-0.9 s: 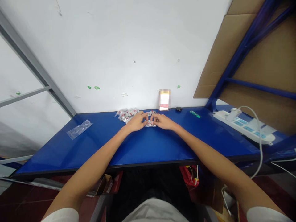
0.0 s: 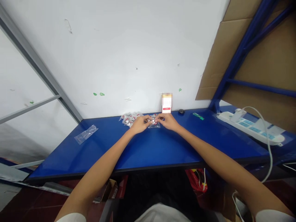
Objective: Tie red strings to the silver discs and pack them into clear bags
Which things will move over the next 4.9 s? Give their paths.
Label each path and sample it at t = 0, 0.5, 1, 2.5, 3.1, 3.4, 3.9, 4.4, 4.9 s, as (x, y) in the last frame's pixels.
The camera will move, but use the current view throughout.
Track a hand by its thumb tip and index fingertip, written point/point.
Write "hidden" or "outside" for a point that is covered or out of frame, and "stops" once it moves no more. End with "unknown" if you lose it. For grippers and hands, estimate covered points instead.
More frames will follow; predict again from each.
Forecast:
clear bag with silver discs and red string: (154, 123) (139, 120) (125, 117) hidden hidden hidden hidden hidden hidden
clear plastic bag: (86, 134) (86, 134) hidden (157, 126) (155, 128) (158, 123) (154, 129) stops
silver disc with red string: hidden (151, 117) (151, 117) (152, 118) (150, 120) (145, 118) (149, 121) (146, 128) (147, 130)
left hand: (152, 122)/(153, 121) (130, 110)/(128, 109) unknown
right hand: (155, 120)/(155, 121) (158, 118)/(155, 115) (158, 119)/(155, 118) (158, 134)/(153, 125) (159, 131)/(156, 129) (160, 123)/(159, 127) (157, 133)/(152, 123) (156, 133)/(152, 130) (154, 130)/(152, 130)

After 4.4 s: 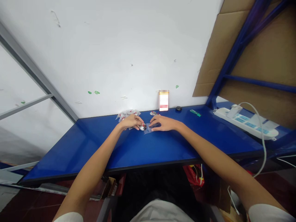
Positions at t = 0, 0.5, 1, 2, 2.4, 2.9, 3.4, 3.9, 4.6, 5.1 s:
clear plastic bag: (150, 128) (150, 128) (150, 126) (154, 126) (154, 127) (155, 125) (154, 120) (149, 118) stops
silver disc with red string: (142, 126) (144, 128) (145, 124) (150, 125) (151, 126) (153, 123) (153, 121) (154, 122) (156, 125) (153, 121)
left hand: (144, 125)/(144, 124) (146, 126)/(144, 125) (145, 124)/(144, 121) (150, 124)/(146, 121) (150, 125)/(147, 122) (151, 119)/(151, 117) (151, 116)/(150, 119) (148, 112)/(146, 115) (149, 115)/(149, 118) (148, 113)/(147, 116)
right hand: (153, 131)/(149, 128) (151, 127)/(149, 128) (150, 127)/(147, 125) (152, 124)/(145, 118) (151, 122)/(148, 116) (151, 118)/(151, 112) (154, 114)/(153, 109) (150, 126)/(147, 116) (153, 122)/(151, 122) (151, 129)/(148, 118)

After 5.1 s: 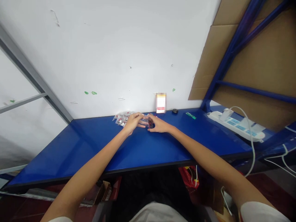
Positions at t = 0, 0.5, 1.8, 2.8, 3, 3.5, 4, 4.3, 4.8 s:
clear plastic bag: (148, 121) (153, 121) (150, 119) (150, 121) (150, 122) (150, 118) (152, 116) (149, 119) (149, 123)
silver disc with red string: (151, 123) (159, 122) (157, 120) (154, 121) (154, 122) (154, 119) hidden hidden hidden
silver disc with red string: (150, 115) (150, 115) (143, 119) (147, 121) (148, 122) hidden hidden hidden hidden
left hand: (146, 115)/(145, 118) (143, 115)/(143, 119) (142, 117)/(140, 117) (146, 120)/(143, 117) (146, 121)/(143, 118) (147, 120)/(149, 115) (147, 116)/(145, 111) (145, 116)/(146, 117) (147, 121)/(147, 117)
right hand: (149, 131)/(146, 120) (160, 128)/(157, 122) (154, 128)/(152, 118) (151, 128)/(149, 119) (151, 129)/(148, 120) (150, 126)/(148, 118) (148, 121)/(152, 116) (148, 124)/(149, 118) (149, 121)/(149, 120)

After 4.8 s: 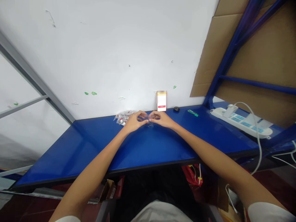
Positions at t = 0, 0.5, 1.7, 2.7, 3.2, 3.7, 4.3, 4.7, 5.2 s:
left hand: (147, 120)/(147, 116) (144, 116)/(144, 116) (147, 130)/(145, 130) (148, 129)/(146, 130) (147, 127)/(147, 127) (147, 128)/(148, 128) (146, 124)/(148, 126) (148, 124)/(148, 126) (148, 122)/(147, 124)
right hand: (150, 120)/(150, 119) (151, 116)/(150, 116) (153, 130)/(154, 130) (153, 128)/(152, 130) (154, 126)/(152, 126) (153, 129)/(152, 128) (152, 123)/(150, 122) stops

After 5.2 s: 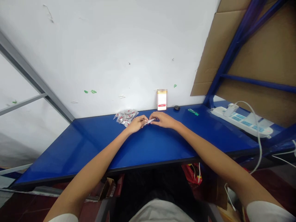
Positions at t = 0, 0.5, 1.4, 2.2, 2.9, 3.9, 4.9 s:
clear plastic bag: (149, 121) (148, 122) (151, 122) (151, 123) (148, 124) hidden (148, 115)
left hand: (148, 121)/(147, 122) (148, 119)/(147, 121) (150, 123)/(150, 123) (150, 123)/(150, 123) (149, 123)/(149, 123) (126, 115)/(128, 113) (147, 116)/(144, 113)
right hand: (152, 123)/(150, 121) (151, 121)/(150, 121) (152, 120)/(150, 121) (152, 124)/(151, 122) (151, 123)/(150, 121) (156, 119)/(152, 118) (150, 116)/(151, 117)

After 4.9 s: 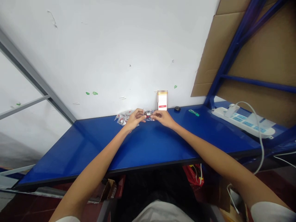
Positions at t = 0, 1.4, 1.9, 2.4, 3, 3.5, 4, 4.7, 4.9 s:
clear bag with silver discs and red string: (132, 125) (132, 125) (132, 125) (129, 121) (142, 119) (141, 124) (144, 128) (149, 126) (148, 125)
left hand: (148, 117)/(145, 114) (125, 120)/(130, 120) (126, 119)/(124, 117) (132, 125)/(131, 124) (144, 123)/(144, 117) (143, 117)/(139, 125) (145, 119)/(144, 126) (147, 119)/(149, 119) (147, 118)/(150, 119)
right hand: (151, 117)/(152, 118) (157, 115)/(156, 117) (156, 118)/(154, 119) (156, 118)/(154, 119) (152, 118)/(151, 118) (149, 121)/(148, 123) (149, 118)/(149, 120) (151, 114)/(149, 116) (152, 112)/(150, 113)

